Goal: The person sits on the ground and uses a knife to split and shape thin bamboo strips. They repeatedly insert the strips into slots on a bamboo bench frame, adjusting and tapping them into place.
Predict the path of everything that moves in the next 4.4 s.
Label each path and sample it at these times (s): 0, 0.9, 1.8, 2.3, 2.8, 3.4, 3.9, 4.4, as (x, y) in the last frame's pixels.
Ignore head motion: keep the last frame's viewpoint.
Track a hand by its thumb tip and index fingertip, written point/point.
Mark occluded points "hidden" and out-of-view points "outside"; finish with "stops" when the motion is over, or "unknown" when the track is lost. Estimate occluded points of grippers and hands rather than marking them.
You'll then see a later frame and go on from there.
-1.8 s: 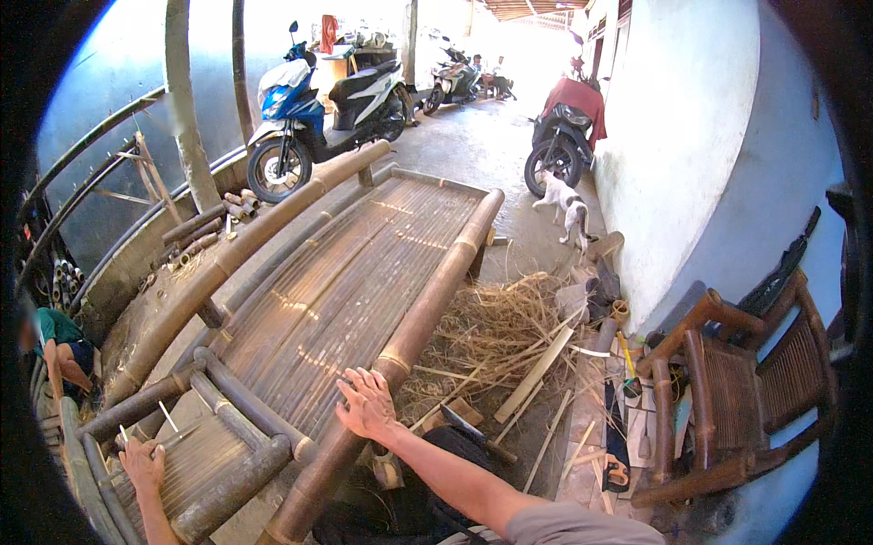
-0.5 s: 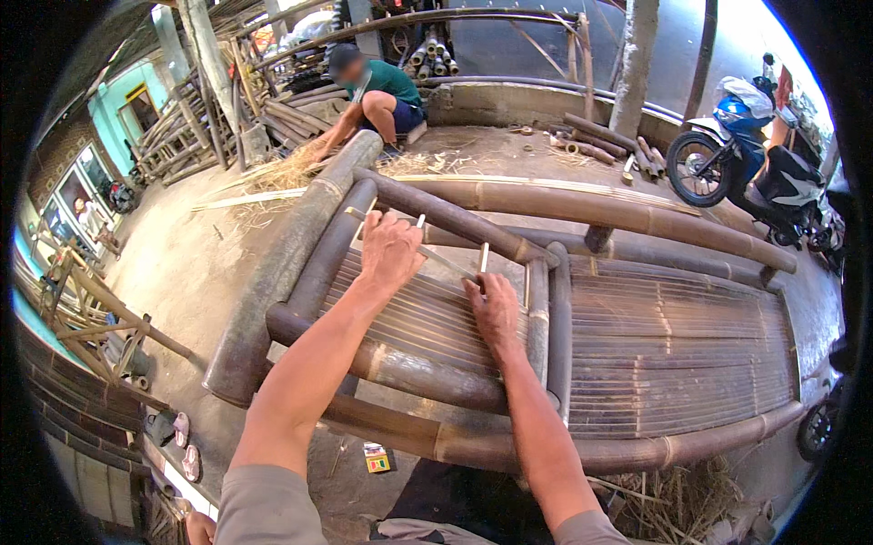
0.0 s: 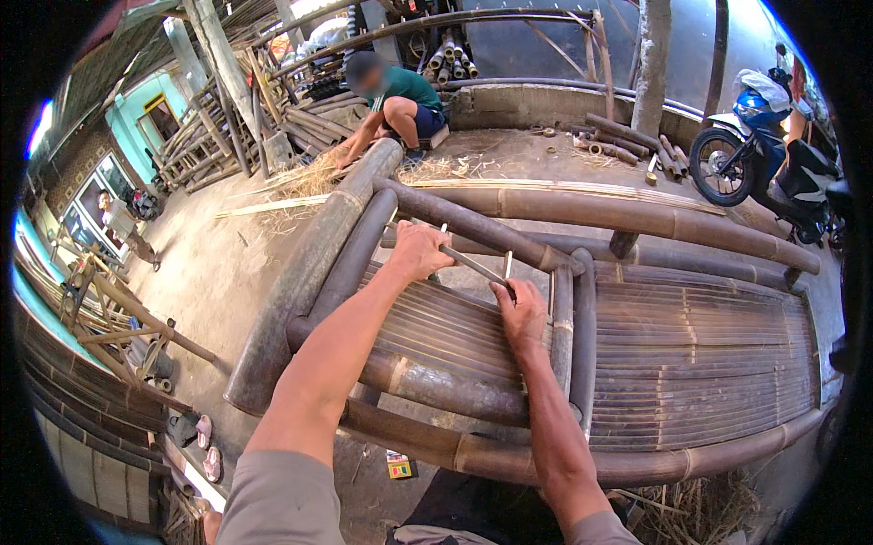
thin bamboo slat: (467, 262) (486, 299) (494, 299) stops
left hand: (457, 266)/(444, 257) (467, 291)/(447, 285) (453, 284)/(425, 279) (470, 286)/(443, 290) (459, 283)/(432, 285) (472, 303)/(461, 267) (418, 266)/(401, 239) (449, 332)/(430, 287)
right hand: (495, 286)/(506, 285) (526, 311)/(529, 312) (538, 324)/(538, 311) (519, 326)/(530, 315) (514, 332)/(523, 313) (526, 410)/(543, 380) (532, 423)/(556, 393) (551, 424)/(575, 403)

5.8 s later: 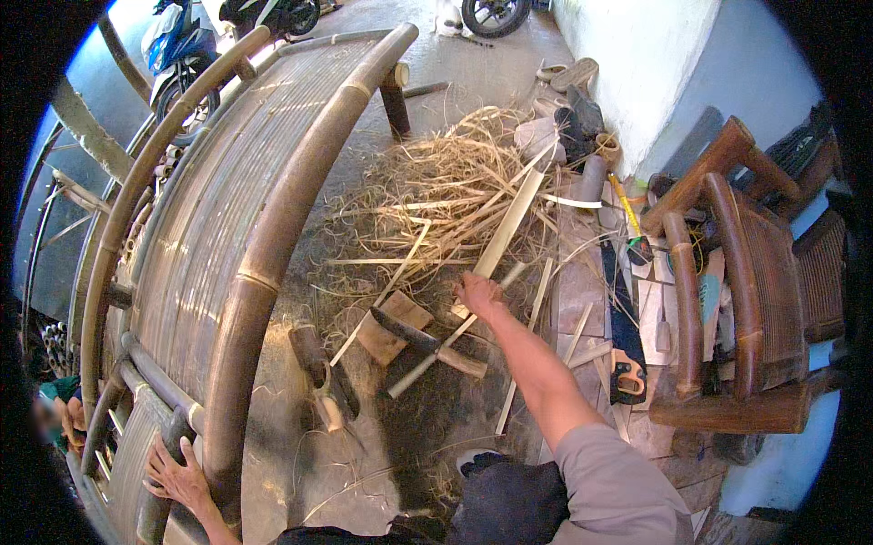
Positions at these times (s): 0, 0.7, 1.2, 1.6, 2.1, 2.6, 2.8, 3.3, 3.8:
long dark-skinned bamboo piece: (506, 229) (490, 288) (367, 359) (363, 364) (455, 306) (480, 316) (486, 318) (501, 298) (495, 286)
long knife with wooden handle: (426, 342) (426, 342) (418, 337) (469, 336) (516, 293) (487, 303) (485, 303) (507, 278) (517, 309)
left hand: (179, 442)/(154, 435) (306, 368)/(276, 339) (359, 359)/(352, 346) (369, 360)/(353, 346) (441, 296)/(422, 276) (468, 302)/(463, 293) (471, 302)/(465, 292) (486, 295)/(477, 276) (523, 194)/(504, 190)
right hand: (458, 288)/(468, 280) (500, 366)/(496, 349) (454, 374)/(454, 345) (479, 364)/(476, 365) (526, 373)/(531, 335) (504, 354)/(515, 307) (504, 356)/(516, 307) (521, 341)/(534, 303) (520, 349)/(533, 321)

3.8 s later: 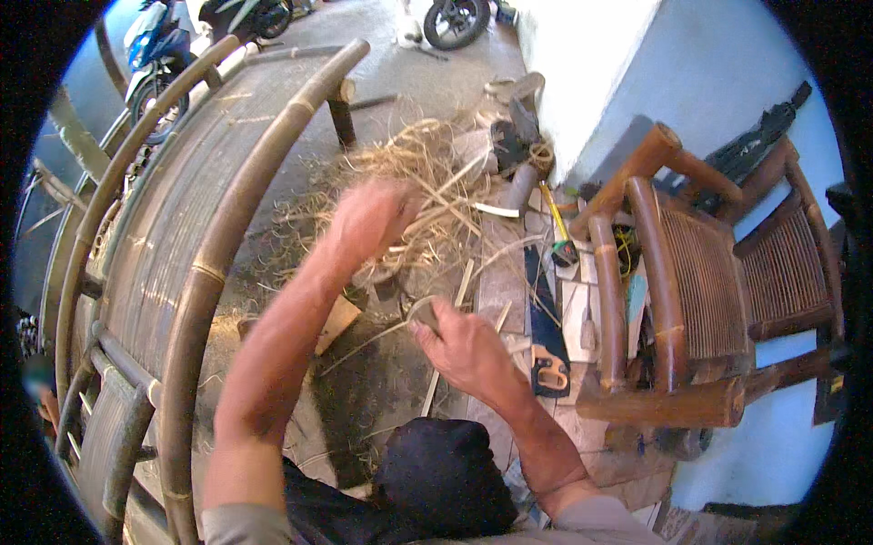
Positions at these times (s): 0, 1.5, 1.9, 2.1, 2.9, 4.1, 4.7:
long dark-skinned bamboo piece: (386, 277) (329, 299) (340, 310) (338, 313) (349, 310) (421, 326) (236, 367)
long knife with wooden handle: (406, 297) (408, 318) (351, 307) (329, 292) (343, 285) (422, 337) (340, 320)
left hand: (413, 200)/(401, 197) (304, 272)/(304, 261) (324, 296)/(332, 287) (326, 302)/(334, 290) (247, 196)/(239, 165) (459, 270)/(455, 259) (147, 346)/(173, 332)
right hand: (415, 333)/(431, 310) (417, 358)/(425, 356) (362, 348)/(369, 315) (358, 347)/(367, 312) (367, 341)/(381, 318) (428, 354)/(445, 339) (360, 338)/(367, 322)

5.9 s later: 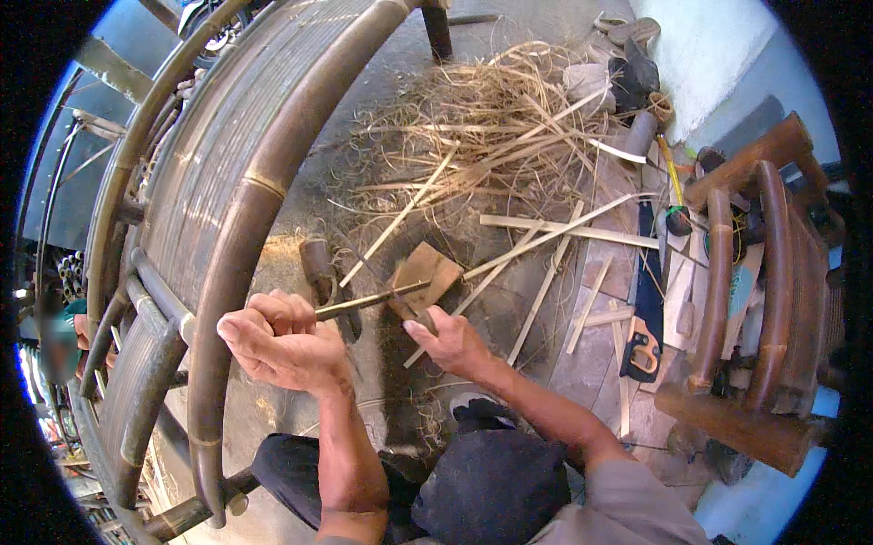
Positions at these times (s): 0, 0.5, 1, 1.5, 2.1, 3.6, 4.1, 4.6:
long dark-skinned bamboo piece: (348, 305) (336, 301) (347, 298) (325, 303) (333, 276) (388, 355) (358, 351) (406, 216)
long knife with wooden handle: (406, 308) (437, 287) (383, 311) (385, 309) (437, 288) (478, 257) (489, 208) (502, 231)
left hand: (218, 323)/(272, 339) (199, 312)/(246, 326) (237, 307)/(273, 312) (215, 300)/(255, 317) (301, 257)/(326, 260) (388, 364)/(388, 343) (371, 372)/(372, 355) (399, 195)/(404, 184)
right hand: (397, 334)/(415, 326) (440, 314)/(455, 314) (400, 345)/(412, 332) (403, 333)/(422, 322) (447, 318)/(462, 324) (462, 281)/(475, 266) (494, 249)/(506, 252) (497, 306)/(498, 269)

